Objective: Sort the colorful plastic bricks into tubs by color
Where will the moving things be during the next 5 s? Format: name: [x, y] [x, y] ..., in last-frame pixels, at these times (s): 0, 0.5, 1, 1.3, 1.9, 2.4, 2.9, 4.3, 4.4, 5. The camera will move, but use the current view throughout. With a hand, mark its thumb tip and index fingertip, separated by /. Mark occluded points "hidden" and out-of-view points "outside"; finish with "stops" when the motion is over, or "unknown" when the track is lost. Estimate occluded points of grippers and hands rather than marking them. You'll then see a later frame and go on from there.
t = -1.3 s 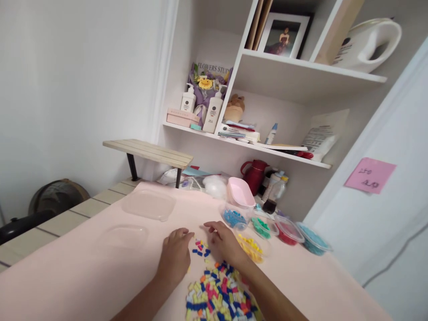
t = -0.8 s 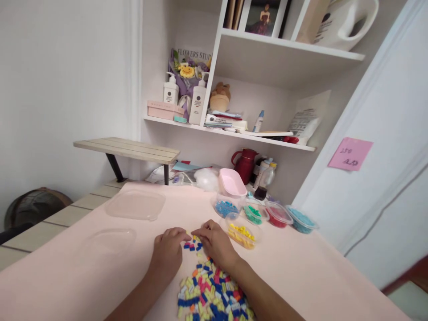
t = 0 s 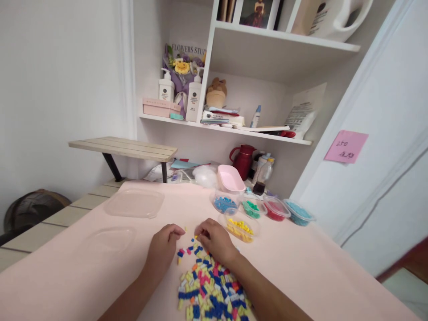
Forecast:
small yellow brick: [197, 236] [218, 208] [245, 222] hidden hidden hidden hidden hidden hidden hidden
left hand: [172, 236]/[183, 234] [178, 239]/[193, 238] [179, 228]/[186, 228] [168, 232]/[173, 227] [166, 242]/[173, 238] [168, 243]/[175, 239] [166, 242]/[174, 238] [167, 239]/[175, 236] [167, 240]/[176, 238] [169, 241]/[176, 239]
right hand: [202, 238]/[196, 237] [223, 209]/[218, 209] [256, 223]/[242, 219] [243, 257]/[230, 244] [246, 252]/[236, 248] [235, 255]/[226, 249] [238, 256]/[230, 255] [267, 227]/[261, 225] [262, 229]/[256, 223] [265, 246]/[257, 249]

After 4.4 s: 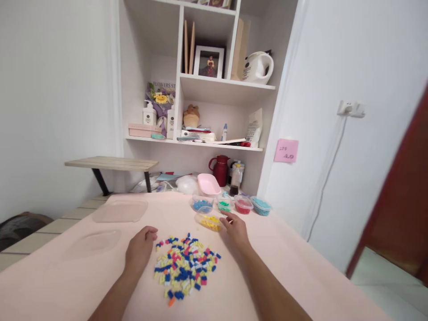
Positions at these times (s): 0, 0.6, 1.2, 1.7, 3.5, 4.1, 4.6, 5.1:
clear tub of yellow bricks: [210, 221] [210, 221] [210, 221] [210, 221] [246, 219] [269, 216] [268, 224] [268, 224]
right hand: [224, 217]/[223, 215] [225, 228]/[221, 233] [212, 233]/[205, 229] [208, 236]/[199, 232] [252, 229]/[253, 225] [274, 226]/[274, 216] [267, 220]/[275, 203] [217, 237]/[214, 223]

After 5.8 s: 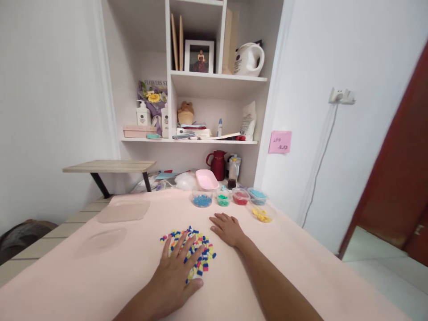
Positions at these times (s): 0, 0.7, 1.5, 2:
pile of mixed colorful bricks: [191, 250] [178, 246] [174, 246] [174, 246]
left hand: [200, 279]/[205, 248] [226, 263]/[231, 246] [116, 241]/[120, 239] [117, 245]/[115, 255]

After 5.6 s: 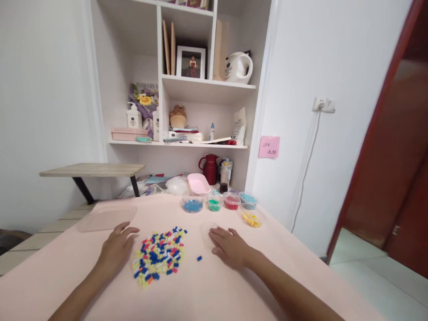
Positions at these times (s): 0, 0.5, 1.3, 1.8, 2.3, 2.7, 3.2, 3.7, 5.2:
small clear plastic tub: [212, 234] [216, 228] [200, 232] [210, 231] [213, 229] stops
dark blue brick: [199, 259] [199, 259] [199, 259] [199, 259] [200, 262] [207, 225] [219, 219] hidden [218, 232]
dark blue brick: hidden hidden hidden hidden [185, 233] [185, 233] [185, 233] [185, 233] [218, 223]
left hand: [132, 235]/[137, 233] [135, 237]/[142, 239] [135, 238]/[142, 244] stops
right hand: [215, 251]/[208, 235] [215, 242]/[212, 245] [199, 251]/[192, 248] [211, 239]/[211, 238] [207, 264]/[201, 260] [211, 231]/[207, 231] [224, 218]/[221, 221] [208, 222]/[202, 221] [223, 222]/[218, 221]

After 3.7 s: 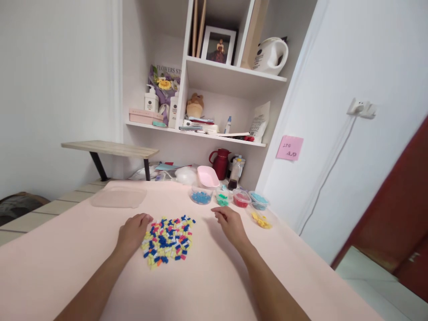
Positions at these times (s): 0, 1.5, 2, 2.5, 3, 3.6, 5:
dark blue brick: [193, 220] [227, 216] stops
dark blue brick: hidden hidden hidden [194, 242] [195, 242] [195, 242] [228, 230]
right hand: [218, 214]/[211, 212] [232, 217]/[226, 215] [194, 244]/[183, 240] [201, 238]/[193, 241] [204, 231]/[200, 235] [198, 237]/[194, 239] [191, 242]/[182, 243]

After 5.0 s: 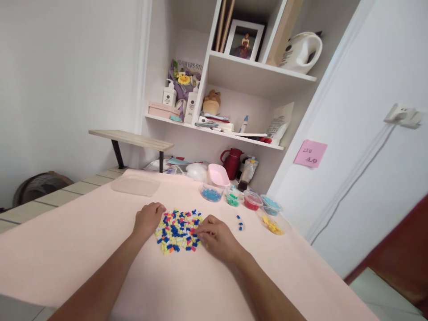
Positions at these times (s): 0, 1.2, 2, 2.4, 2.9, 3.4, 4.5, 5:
dark blue brick: [194, 235] [203, 231] [238, 224] [238, 224] [238, 224] hidden hidden hidden
dark blue brick: hidden hidden hidden [197, 237] [198, 238] [233, 213] hidden hidden
right hand: [202, 235]/[193, 234] [207, 232]/[202, 231] [209, 230]/[205, 229] [201, 239]/[196, 235] [201, 239]/[197, 238] [237, 213]/[235, 209] [202, 244]/[194, 238] [199, 243]/[191, 243]

